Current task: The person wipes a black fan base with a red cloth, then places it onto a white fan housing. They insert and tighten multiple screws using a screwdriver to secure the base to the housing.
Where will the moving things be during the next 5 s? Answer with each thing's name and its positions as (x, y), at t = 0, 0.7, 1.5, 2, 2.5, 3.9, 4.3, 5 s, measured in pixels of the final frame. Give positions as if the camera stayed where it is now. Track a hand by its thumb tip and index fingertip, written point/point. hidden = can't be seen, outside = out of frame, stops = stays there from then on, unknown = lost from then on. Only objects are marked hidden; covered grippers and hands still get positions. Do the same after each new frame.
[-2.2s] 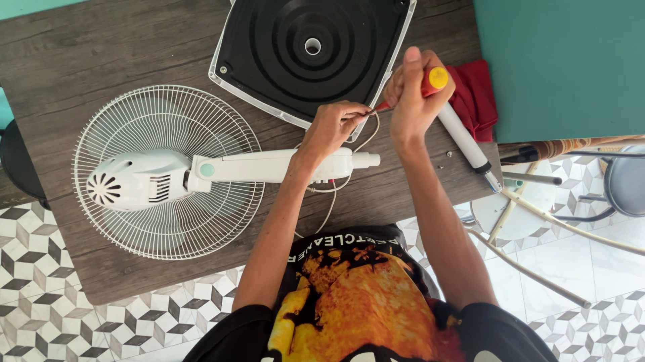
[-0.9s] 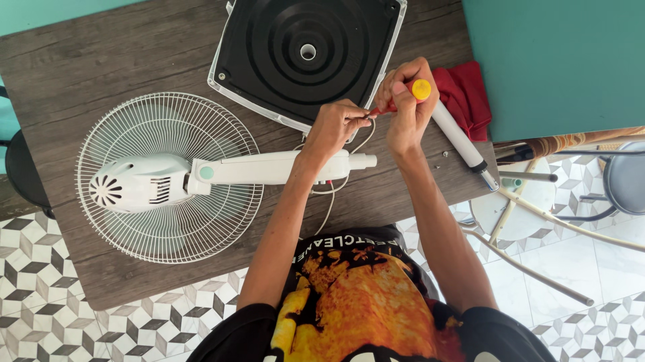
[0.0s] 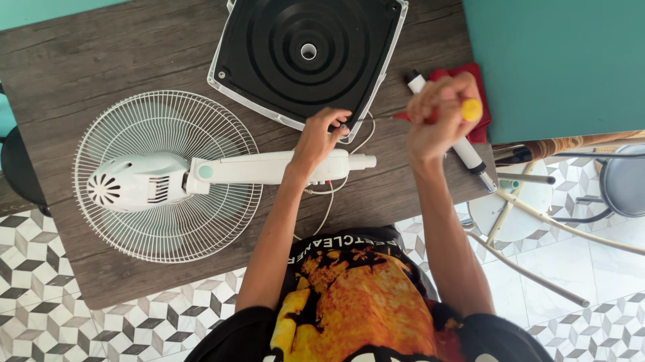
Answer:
red screwdriver with yellow cap: (435, 115) (441, 162) (432, 152) (411, 123) (408, 113) (392, 97) (393, 94) (399, 86)
left hand: (351, 129)/(353, 111) (339, 137)/(338, 120) (339, 131)/(340, 125) (339, 132)/(339, 126) (328, 110)/(341, 98) (403, 101)/(384, 74) (399, 109)/(387, 64) (403, 102)/(384, 71)
right hand: (449, 85)/(443, 96) (371, 140)/(369, 133) (362, 135)/(360, 130) (353, 129)/(355, 124) (353, 125)/(356, 123) (376, 109)/(410, 74) (382, 106)/(413, 72) (394, 104)/(409, 64)

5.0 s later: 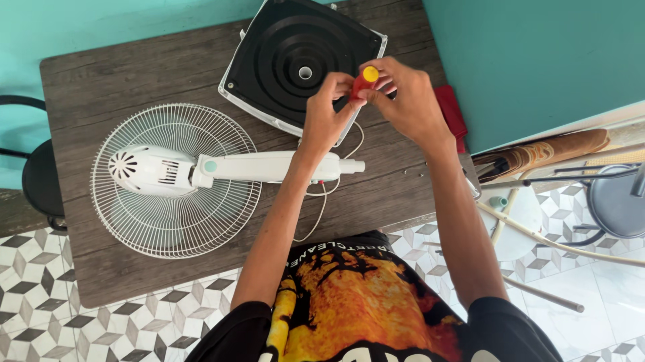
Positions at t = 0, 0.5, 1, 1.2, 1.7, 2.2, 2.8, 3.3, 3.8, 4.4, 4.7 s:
red screwdriver with yellow cap: (363, 85) (364, 84) (370, 89) (370, 87) (367, 84) (366, 92) (341, 89) (306, 120) (327, 135) (351, 143) (383, 150)
black fan base with white housing: (304, 72) (304, 72) (304, 72) (304, 72) (304, 72) (304, 72) (304, 72) (314, 86) (323, 84) stops
left hand: (369, 102)/(353, 77) (368, 99)/(353, 74) (368, 104)/(361, 80) (371, 104)/(357, 77) (364, 100)/(357, 80) (365, 103)/(357, 90) (352, 98)/(336, 79) (320, 117)/(309, 112) (341, 133)/(323, 124) (367, 147)/(351, 137) (397, 155)/(384, 142)
right hand: (357, 95)/(366, 65) (362, 95)/(371, 58) (355, 96)/(379, 69) (359, 95)/(376, 71) (359, 99)/(373, 65) (351, 98)/(379, 84) (385, 85)/(390, 88) (384, 79)/(375, 88) (359, 127)/(350, 134) (415, 162)/(414, 160) (432, 181)/(433, 173)

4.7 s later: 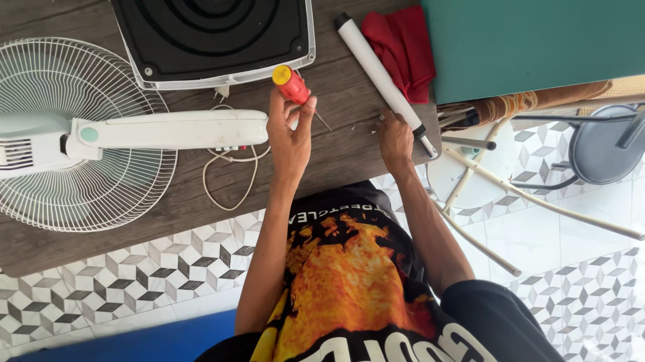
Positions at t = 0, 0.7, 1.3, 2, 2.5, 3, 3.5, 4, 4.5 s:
red screwdriver with yellow cap: (296, 92) (273, 97) (265, 77) (261, 78) (264, 78) stops
small silver screw: (382, 118) (370, 112) (305, 57) (308, 50) (305, 49) (302, 50) (299, 52) stops
left hand: (313, 100)/(299, 81) (291, 105)/(277, 91) (280, 84)/(269, 74) (277, 84)/(268, 77) (279, 84)/(271, 78) stops
right hand: (382, 122)/(385, 112) (372, 111)/(377, 108) (310, 62)/(308, 56) (314, 58)/(316, 53) (310, 55)/(313, 50) (303, 59)/(312, 56) stops

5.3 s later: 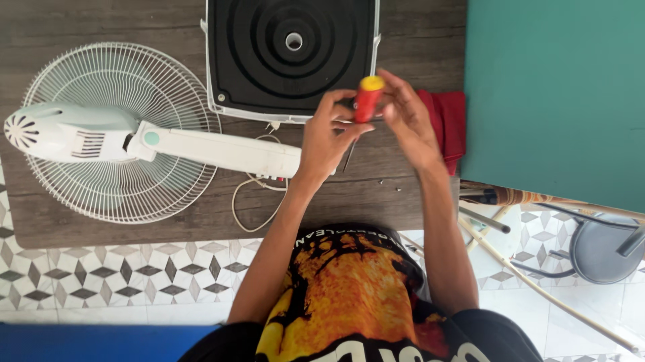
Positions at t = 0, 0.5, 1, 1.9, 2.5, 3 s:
red screwdriver with yellow cap: (365, 108) (447, 102) (441, 110) (438, 109) (434, 107) (424, 109)
left hand: (369, 124)/(352, 95) (353, 110)/(355, 103) stops
right hand: (378, 111)/(382, 83) (451, 98)/(472, 85) (442, 109)/(461, 98) (440, 106)/(455, 93) (435, 103)/(454, 92) (421, 105)/(447, 91)

